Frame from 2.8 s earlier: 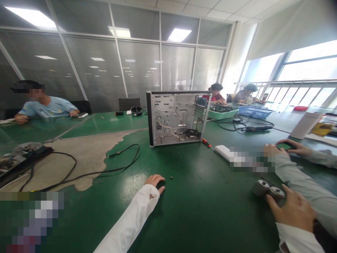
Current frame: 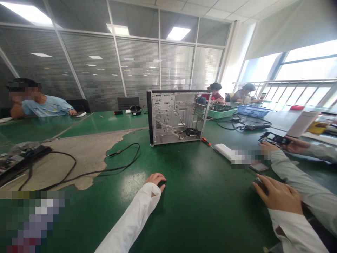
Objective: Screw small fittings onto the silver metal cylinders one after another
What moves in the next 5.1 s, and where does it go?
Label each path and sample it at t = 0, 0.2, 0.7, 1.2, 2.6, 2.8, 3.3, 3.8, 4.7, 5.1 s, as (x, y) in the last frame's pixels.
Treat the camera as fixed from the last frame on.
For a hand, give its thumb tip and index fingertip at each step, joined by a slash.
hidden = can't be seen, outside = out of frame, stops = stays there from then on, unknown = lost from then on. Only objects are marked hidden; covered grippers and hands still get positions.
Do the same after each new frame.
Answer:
silver metal cylinder: (261, 184) (261, 184) (224, 174) (167, 178) (164, 174) stops
left hand: (163, 186)/(165, 181) (163, 187)/(165, 181) (163, 187)/(165, 181) (164, 191)/(163, 175) stops
right hand: (257, 184)/(260, 174) (256, 184)/(259, 174) (219, 177)/(221, 165) (167, 186)/(167, 165) (172, 182)/(165, 172) (173, 182)/(164, 173) (175, 180)/(166, 169) (172, 184)/(167, 175) unknown

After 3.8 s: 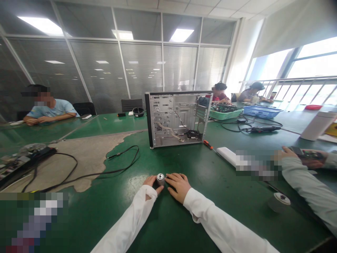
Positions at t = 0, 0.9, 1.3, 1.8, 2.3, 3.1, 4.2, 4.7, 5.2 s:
silver metal cylinder: (161, 180) (160, 179) (161, 179) (166, 187) (171, 178) (175, 174) (248, 210) (263, 210) (283, 210)
left hand: (161, 187)/(160, 177) (162, 187)/(160, 178) (159, 188)/(160, 178) (161, 190)/(164, 186) stops

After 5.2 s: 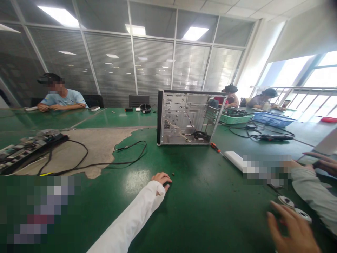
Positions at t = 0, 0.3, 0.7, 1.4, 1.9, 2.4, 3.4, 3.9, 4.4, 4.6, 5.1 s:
silver metal cylinder: (284, 204) (284, 204) (284, 204) (284, 204) (284, 204) (284, 204) (185, 178) (169, 177) stops
left hand: (168, 186)/(171, 182) (167, 186)/(171, 182) (167, 186)/(171, 183) (168, 186)/(171, 182) (168, 185)/(171, 182) (168, 186)/(171, 182) (168, 189)/(169, 172) (168, 185)/(168, 173) unknown
right hand: (265, 217)/(272, 201) (183, 188)/(174, 178) (179, 181)/(174, 182) (300, 209)/(302, 206) (300, 211)/(303, 209) (299, 210)/(305, 205) (183, 180)/(181, 166) (168, 182)/(169, 168) (172, 181)/(168, 177) (174, 182)/(169, 176) (178, 180)/(173, 169)

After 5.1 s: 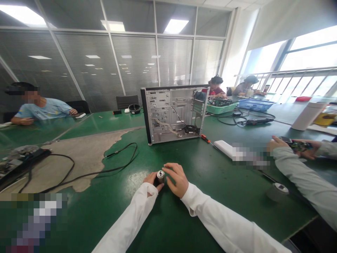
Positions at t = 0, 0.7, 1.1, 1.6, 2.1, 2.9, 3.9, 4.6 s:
left hand: (162, 184)/(161, 173) (162, 185)/(160, 174) (162, 185)/(160, 174) (162, 185)/(160, 174) (162, 185)/(160, 174) (162, 185)/(160, 174) (164, 187)/(163, 177) (162, 186)/(164, 179)
right hand: (169, 179)/(163, 169) (171, 190)/(167, 176) (171, 190)/(167, 177) unknown

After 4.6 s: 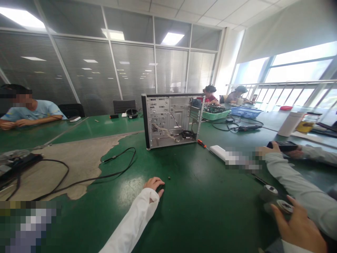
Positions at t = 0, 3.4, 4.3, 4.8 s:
silver metal cylinder: (268, 194) (268, 194) (205, 180) (185, 176)

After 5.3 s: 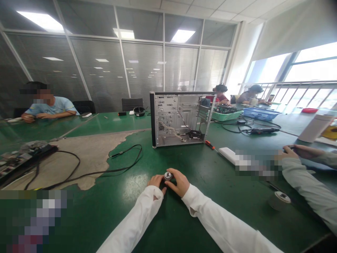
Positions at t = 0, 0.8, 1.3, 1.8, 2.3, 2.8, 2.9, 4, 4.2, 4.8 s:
silver metal cylinder: (168, 178) (171, 175) (175, 170) (177, 169) (175, 167) (174, 169) (173, 169) (175, 172) (174, 171) (168, 175)
right hand: (168, 183)/(168, 171) (172, 175)/(173, 168) (176, 167)/(173, 171) (178, 169)/(173, 173) (179, 166)/(178, 168) (176, 173)/(175, 164) (176, 174)/(173, 166) (180, 167)/(180, 168) (178, 168)/(181, 166) (170, 181)/(169, 168)

